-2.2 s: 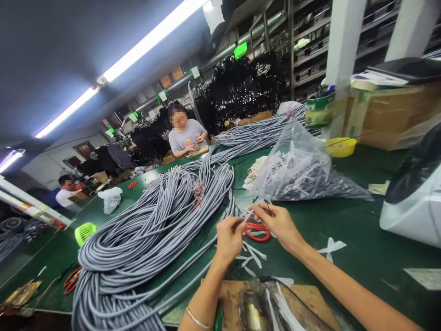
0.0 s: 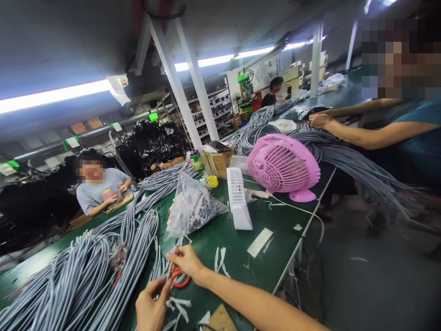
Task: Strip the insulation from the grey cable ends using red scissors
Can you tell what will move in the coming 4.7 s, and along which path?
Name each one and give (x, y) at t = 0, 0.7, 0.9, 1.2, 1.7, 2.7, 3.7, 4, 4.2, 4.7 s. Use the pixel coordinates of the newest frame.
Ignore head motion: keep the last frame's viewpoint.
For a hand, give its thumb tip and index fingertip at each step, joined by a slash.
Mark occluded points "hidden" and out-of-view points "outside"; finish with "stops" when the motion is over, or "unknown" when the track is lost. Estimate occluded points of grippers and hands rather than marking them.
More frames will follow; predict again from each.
grey cable: (169, 274) (168, 276) (168, 277) (162, 271) (158, 275) (158, 273) (156, 275) (160, 278) (159, 281) (153, 279)
left hand: (171, 280)/(169, 279) (170, 279)/(168, 279) (170, 278)/(169, 279) (167, 277)/(166, 278) (163, 277)/(164, 277) (157, 280)/(161, 270) (155, 281)/(160, 273) (158, 280)/(164, 275) (159, 281)/(165, 276) (150, 281)/(156, 275)
right hand: (164, 255)/(164, 258) (160, 266)/(163, 271) (161, 267)/(163, 272) (156, 268)/(159, 271) (157, 261)/(159, 263) (160, 268)/(164, 279) (160, 271)/(164, 279) (161, 270)/(165, 285) (160, 277)/(162, 287) (161, 270)/(164, 278)

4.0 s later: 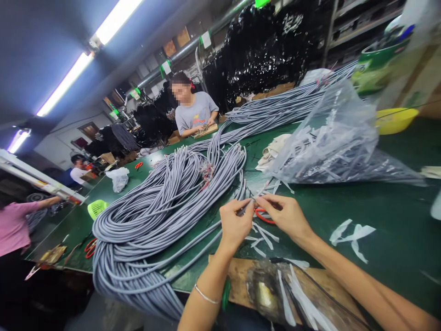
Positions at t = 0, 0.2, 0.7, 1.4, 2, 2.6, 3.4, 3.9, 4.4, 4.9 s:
grey cable: (252, 201) (251, 203) (245, 198) (249, 198) (250, 199) (248, 200) (249, 199) (252, 200) (249, 202) (243, 195)
left hand: (250, 202)/(256, 201) (249, 203)/(255, 202) (242, 199)/(247, 197) (247, 200)/(252, 198) (248, 201)/(253, 199) (247, 202)/(253, 198) (247, 202)/(253, 200) (250, 204)/(255, 202) (246, 201)/(252, 201) (242, 198)/(248, 198)

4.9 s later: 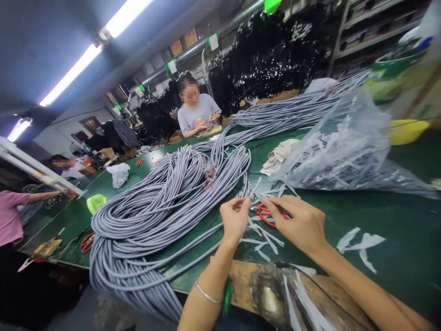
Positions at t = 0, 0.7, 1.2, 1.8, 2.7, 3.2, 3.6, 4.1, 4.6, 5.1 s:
grey cable: (250, 197) (259, 202) (247, 198) (258, 201) (256, 199) (262, 202) (257, 199) (261, 201) (247, 194) (252, 201)
left hand: (249, 200)/(254, 200) (258, 204)/(262, 206) (247, 191)/(252, 201) (257, 201)/(263, 206) (251, 201)/(261, 201) (263, 212)/(271, 212) (251, 200)/(259, 201) (260, 206)/(268, 212) (244, 201)/(249, 194) (246, 200)/(254, 204)

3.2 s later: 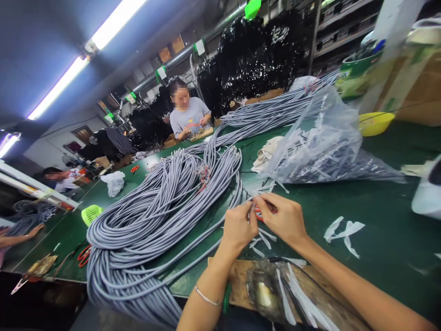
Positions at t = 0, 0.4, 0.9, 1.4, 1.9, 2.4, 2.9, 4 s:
grey cable: (252, 200) (247, 197) (251, 199) (239, 193) (243, 200) (246, 202) (251, 200) (245, 202)
left hand: (253, 210)/(261, 209) (242, 199)/(249, 200) (250, 204)/(258, 209) (236, 200)/(240, 193) (237, 200)/(245, 203) (241, 201)/(250, 203) (246, 204)/(252, 202) (243, 203)/(253, 209)

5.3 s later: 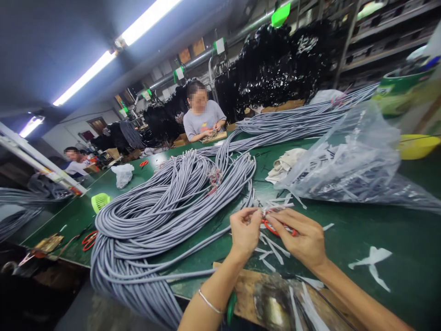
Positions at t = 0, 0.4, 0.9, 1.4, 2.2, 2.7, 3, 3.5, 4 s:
grey cable: (261, 211) (263, 210) (262, 212) (252, 206) (259, 211) (261, 212) (263, 213) (263, 214) (249, 212)
left hand: (265, 207)/(263, 212) (267, 208)/(263, 213) (264, 209)/(258, 221) (249, 198)/(254, 201) (255, 213)/(256, 216) (257, 214)/(261, 219) (258, 215)/(263, 219) (259, 218)/(265, 221) (243, 207)/(246, 207)
right hand: (270, 214)/(264, 221) (268, 211)/(266, 220) (269, 216)/(262, 224) (262, 215)/(263, 211) (272, 208)/(269, 215) (272, 212)/(269, 217) (271, 211)/(271, 225) (274, 215)/(269, 220) (266, 215)/(261, 219)

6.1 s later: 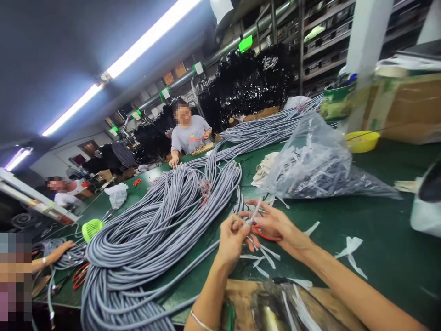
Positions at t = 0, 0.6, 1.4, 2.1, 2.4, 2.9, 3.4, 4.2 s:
grey cable: (251, 221) (247, 218) (248, 215) (249, 214) (250, 211) (246, 217) (244, 219) (241, 215)
left hand: (251, 223)/(239, 229) (248, 215)/(243, 217) (252, 216)/(247, 218) (253, 217)/(249, 217) (254, 217)/(248, 217) (252, 216)/(249, 224) (244, 213)/(248, 220) (244, 218)/(249, 215)
right hand: (254, 214)/(247, 204) (248, 217)/(260, 210) (251, 214)/(257, 208) (253, 215)/(255, 206) (255, 212)/(259, 201) (245, 222)/(246, 206) (248, 222)/(247, 205) (243, 210)/(249, 199)

